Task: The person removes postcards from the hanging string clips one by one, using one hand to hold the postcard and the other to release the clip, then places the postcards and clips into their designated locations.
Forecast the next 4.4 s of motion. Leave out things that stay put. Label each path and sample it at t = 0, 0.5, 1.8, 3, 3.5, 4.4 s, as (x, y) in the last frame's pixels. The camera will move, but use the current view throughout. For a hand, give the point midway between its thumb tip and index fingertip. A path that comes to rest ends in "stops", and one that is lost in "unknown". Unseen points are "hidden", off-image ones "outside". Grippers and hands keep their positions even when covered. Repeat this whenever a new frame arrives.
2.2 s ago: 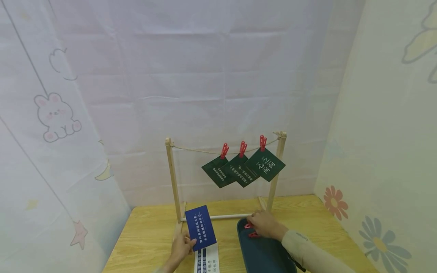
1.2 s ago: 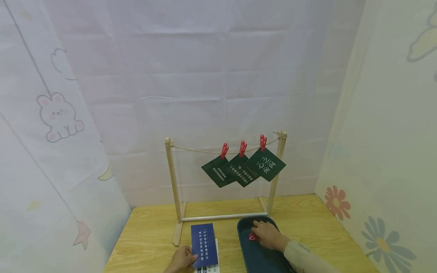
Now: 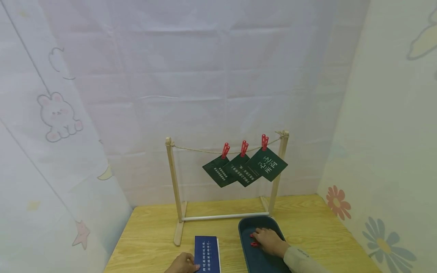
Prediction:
left hand: (201, 269) (201, 268) (197, 261) (210, 231) (215, 220) (220, 195)
right hand: (262, 243) (263, 245) (262, 242) (256, 217) (253, 207) (241, 185)

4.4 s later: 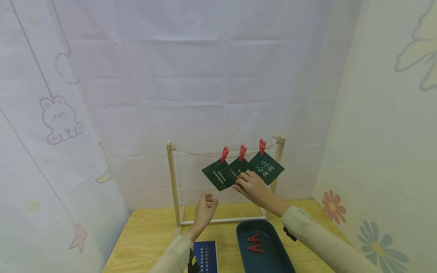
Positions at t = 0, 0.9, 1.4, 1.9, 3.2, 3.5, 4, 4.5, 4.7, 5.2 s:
left hand: (219, 198) (220, 187) (221, 189) (220, 189) (219, 190) (219, 190) (219, 190) stops
right hand: (239, 187) (223, 159) (226, 157) (228, 157) (231, 158) (231, 157) (233, 156) (234, 154) (234, 154) (238, 156)

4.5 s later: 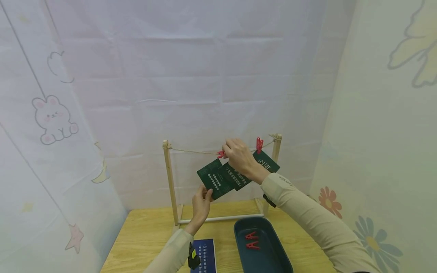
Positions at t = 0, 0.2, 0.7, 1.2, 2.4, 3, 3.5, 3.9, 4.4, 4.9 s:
green postcard with two short text lines: (216, 180) (215, 179) (213, 181) (212, 184) (209, 195) (209, 200) (208, 205) (207, 211) (205, 221) (203, 226)
red clothespin: (222, 154) (222, 154) (222, 158) (222, 167) (226, 182) (228, 192) (231, 199) (233, 206) (239, 217) (242, 227)
left hand: (216, 190) (215, 190) (214, 192) (213, 195) (209, 207) (208, 212) (207, 217) (205, 221) (203, 230) (200, 235)
right hand: (231, 153) (231, 153) (234, 155) (232, 165) (232, 183) (235, 193) (237, 201) (240, 208) (244, 219) (249, 228)

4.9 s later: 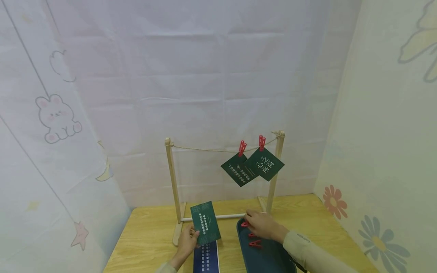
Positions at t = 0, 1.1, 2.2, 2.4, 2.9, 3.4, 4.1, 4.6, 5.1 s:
green postcard with two short text lines: (206, 224) (206, 248) (206, 255) stops
red clothespin: (245, 224) (251, 242) (255, 251) stops
left hand: (203, 233) (200, 256) (199, 265) (199, 265) (199, 265) (202, 260) (209, 248) (217, 236) (224, 224)
right hand: (252, 226) (257, 244) (262, 254) (262, 255) (261, 255) (259, 244) (261, 235) (258, 216) (256, 196)

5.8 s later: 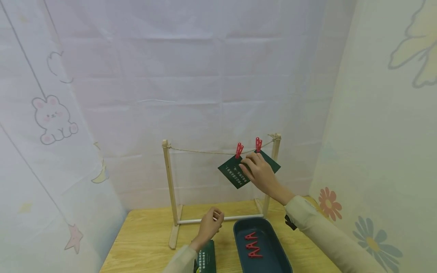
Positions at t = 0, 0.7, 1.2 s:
left hand: (228, 215) (231, 203) (235, 197)
right hand: (246, 165) (241, 144) (243, 148)

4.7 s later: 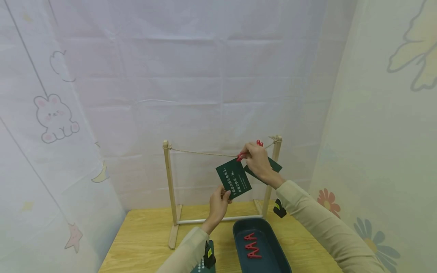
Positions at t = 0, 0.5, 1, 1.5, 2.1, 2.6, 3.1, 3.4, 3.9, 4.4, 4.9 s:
green postcard with long text lines: (234, 179) (234, 180) (232, 181) (228, 184) (226, 189) (224, 191) (219, 195) (214, 198) (210, 202) (210, 207) (209, 212)
red clothespin: (241, 157) (242, 154) (241, 156) (242, 161) (242, 168) (242, 174) (244, 182) (244, 186) (242, 193) (242, 201) (244, 212)
left hand: (235, 192) (234, 193) (233, 194) (230, 198) (226, 202) (224, 205) (219, 209) (214, 211) (210, 215) (209, 222) (205, 226)
right hand: (248, 154) (251, 152) (250, 156) (249, 161) (249, 169) (248, 174) (249, 183) (248, 187) (247, 194) (247, 202) (249, 214)

